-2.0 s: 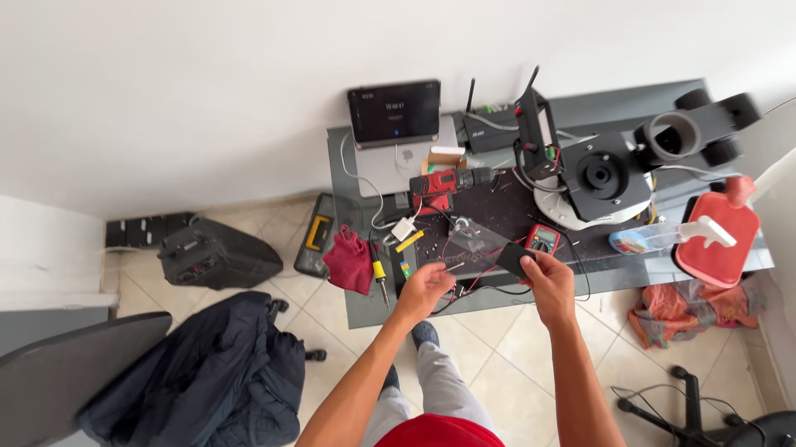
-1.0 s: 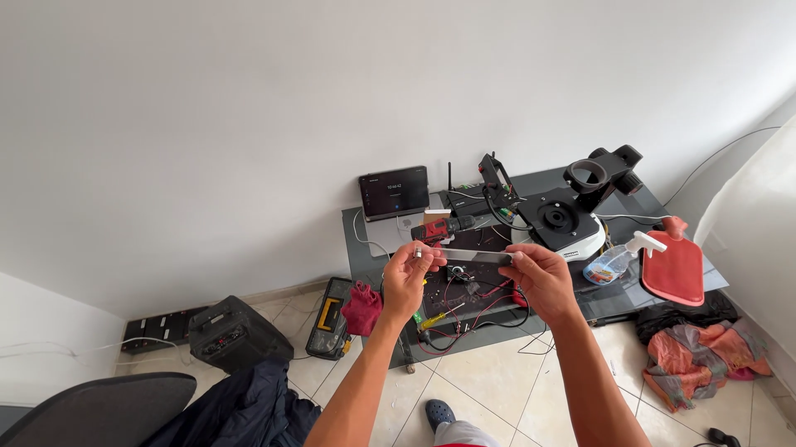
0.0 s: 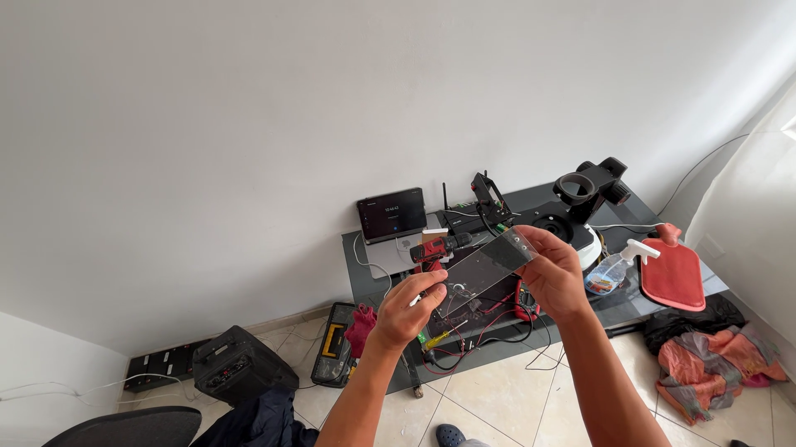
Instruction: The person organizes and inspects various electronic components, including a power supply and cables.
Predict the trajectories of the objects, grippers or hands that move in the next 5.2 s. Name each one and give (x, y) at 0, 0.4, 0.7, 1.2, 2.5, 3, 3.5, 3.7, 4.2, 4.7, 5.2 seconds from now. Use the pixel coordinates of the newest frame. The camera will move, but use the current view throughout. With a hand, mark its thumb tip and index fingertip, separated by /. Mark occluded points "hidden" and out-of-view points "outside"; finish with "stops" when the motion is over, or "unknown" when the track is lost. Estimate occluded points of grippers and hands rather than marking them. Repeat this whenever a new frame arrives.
clear plastic plate with black end: (480, 271) (484, 284) (500, 327) (610, 446) outside hidden hidden hidden hidden hidden hidden
left hand: (440, 288)/(442, 288) (452, 310)/(452, 310) (466, 355)/(464, 357) (526, 423)/(550, 434) outside outside unknown
right hand: (527, 250)/(516, 229) (534, 263)/(530, 240) (547, 311)/(552, 287) (656, 413)/(672, 394) outside outside outside outside unknown

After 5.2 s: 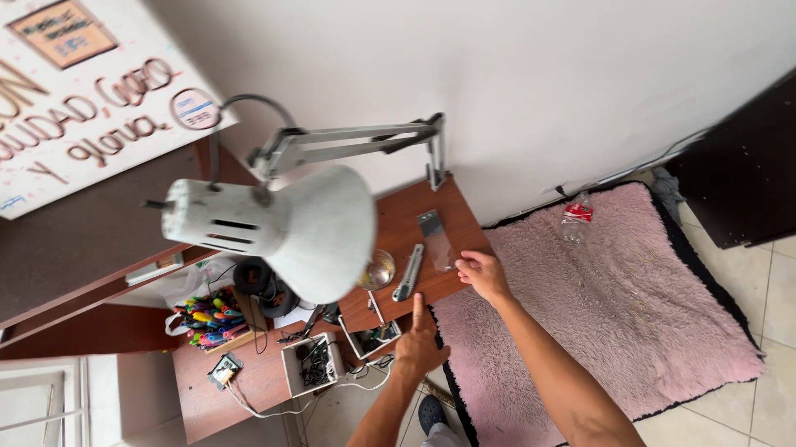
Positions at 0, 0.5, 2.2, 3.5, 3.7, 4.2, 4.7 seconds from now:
left hand: (451, 350)/(431, 314) (445, 358)/(437, 340) outside outside outside outside outside
right hand: (458, 260)/(459, 255) outside outside outside outside outside outside

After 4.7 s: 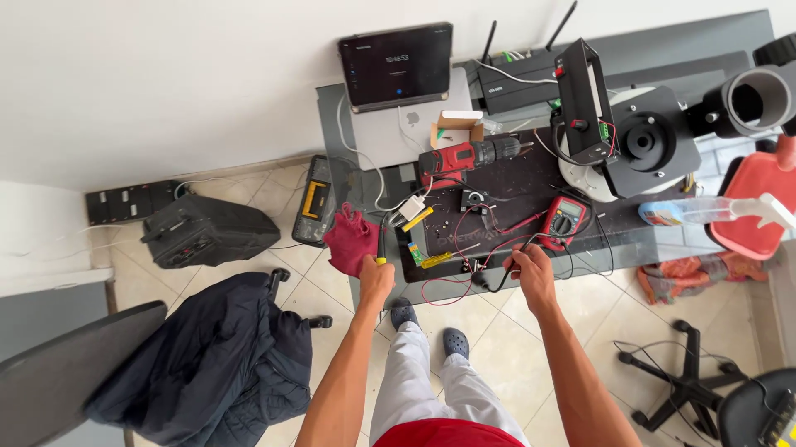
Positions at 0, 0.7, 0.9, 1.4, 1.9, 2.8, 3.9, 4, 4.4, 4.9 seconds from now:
yellow and black soldering iron with cord: (381, 255) (382, 264) (392, 282) (398, 318) (377, 353) (337, 367) outside outside outside outside
left hand: (388, 268)/(381, 260) (399, 277)/(396, 294) (414, 309)/(409, 320) (451, 413)/(456, 399) outside outside/(388, 432) outside outside outside outside
right hand: (517, 251)/(512, 250) (515, 287)/(520, 298) (528, 298)/(538, 306) (563, 298)/(554, 276) (520, 296)/(505, 287) (524, 313)/(506, 316) outside outside outside outside

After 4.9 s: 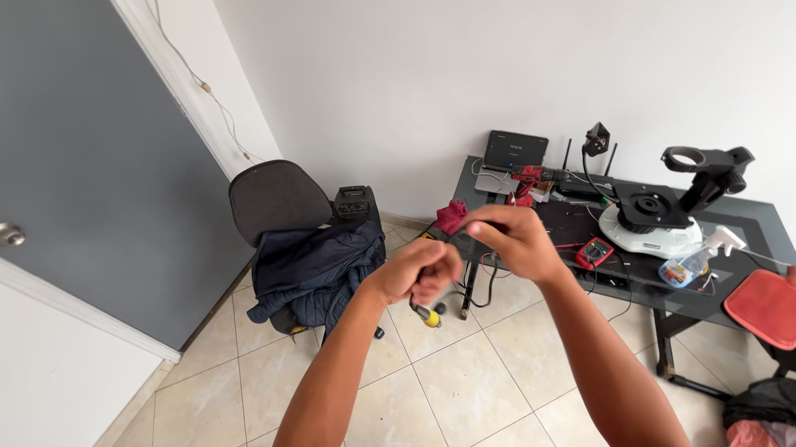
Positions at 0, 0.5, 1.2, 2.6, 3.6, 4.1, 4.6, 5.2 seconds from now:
yellow and black soldering iron with cord: (425, 312) (465, 344) (456, 335) (577, 423) (507, 403) (486, 362) (534, 328) (499, 355)
left hand: (440, 247)/(448, 281) (475, 268)/(487, 256) (473, 318)/(502, 334) (555, 380)/(565, 407) (545, 377)/(547, 390) (512, 331)/(478, 334) (507, 256)/(511, 286) (542, 269)/(524, 289)
right hand: (474, 224)/(466, 224) (459, 260)/(459, 259) (534, 293)/(530, 283) (538, 267)/(532, 264) (542, 299)/(493, 287) (526, 289)/(530, 292) (544, 248)/(546, 264) (564, 240)/(562, 249)

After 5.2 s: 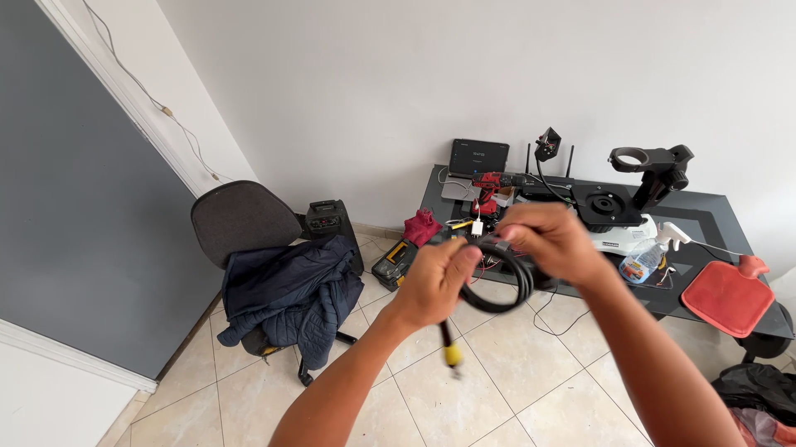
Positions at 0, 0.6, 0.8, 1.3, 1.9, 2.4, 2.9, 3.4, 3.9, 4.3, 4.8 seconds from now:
yellow and black soldering iron with cord: (449, 344) (467, 223) (479, 244) (500, 278) (462, 354) (467, 328) (483, 352) (446, 350) (460, 354) (468, 351) (475, 374)
left hand: (478, 258)/(468, 280) (456, 199)/(437, 221) (470, 228)/(450, 246) (491, 270)/(464, 284) (507, 319)/(495, 319) (472, 243)/(477, 240) (485, 245)/(501, 241) (497, 256)/(510, 257) (500, 254)/(514, 260) (496, 247)/(515, 246) (484, 274)/(510, 251)
right hand: (501, 231)/(502, 239) (486, 274)/(482, 269) (498, 269)/(499, 258) (511, 265)/(505, 256) (506, 277)/(505, 272) (520, 283)/(515, 238) (520, 259)/(508, 243) (509, 296)/(509, 248) (527, 298)/(526, 258) (526, 276)/(522, 238) (528, 272)/(517, 251)

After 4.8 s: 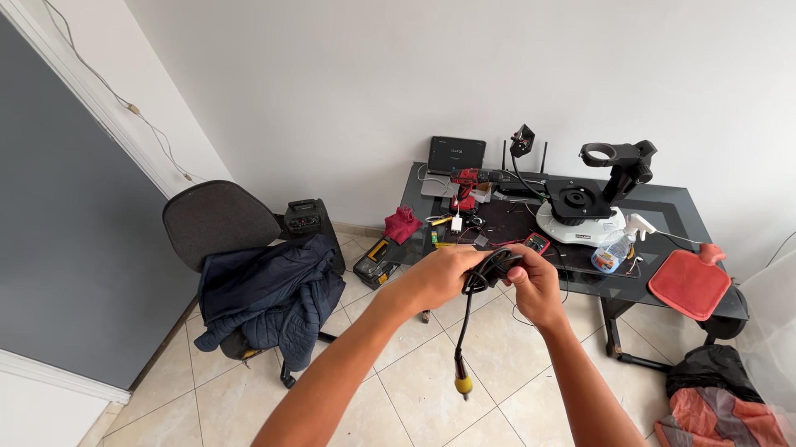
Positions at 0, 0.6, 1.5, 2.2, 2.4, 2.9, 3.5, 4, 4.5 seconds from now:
yellow and black soldering iron with cord: (461, 375) (485, 261) (491, 260) (458, 334) (450, 335) (392, 343) (389, 390) outside outside
left hand: (470, 276)/(495, 253) (492, 257)/(487, 252) (499, 261)/(496, 253) (492, 250)/(490, 244) (494, 255)/(493, 243) (456, 268)/(451, 264) (471, 370)/(472, 376) outside outside
right hand: (512, 274)/(501, 253) (490, 279)/(500, 253) (506, 268)/(505, 252) (498, 264)/(509, 252) (501, 263)/(511, 253) (467, 280)/(474, 273) (518, 368)/(512, 368) outside outside

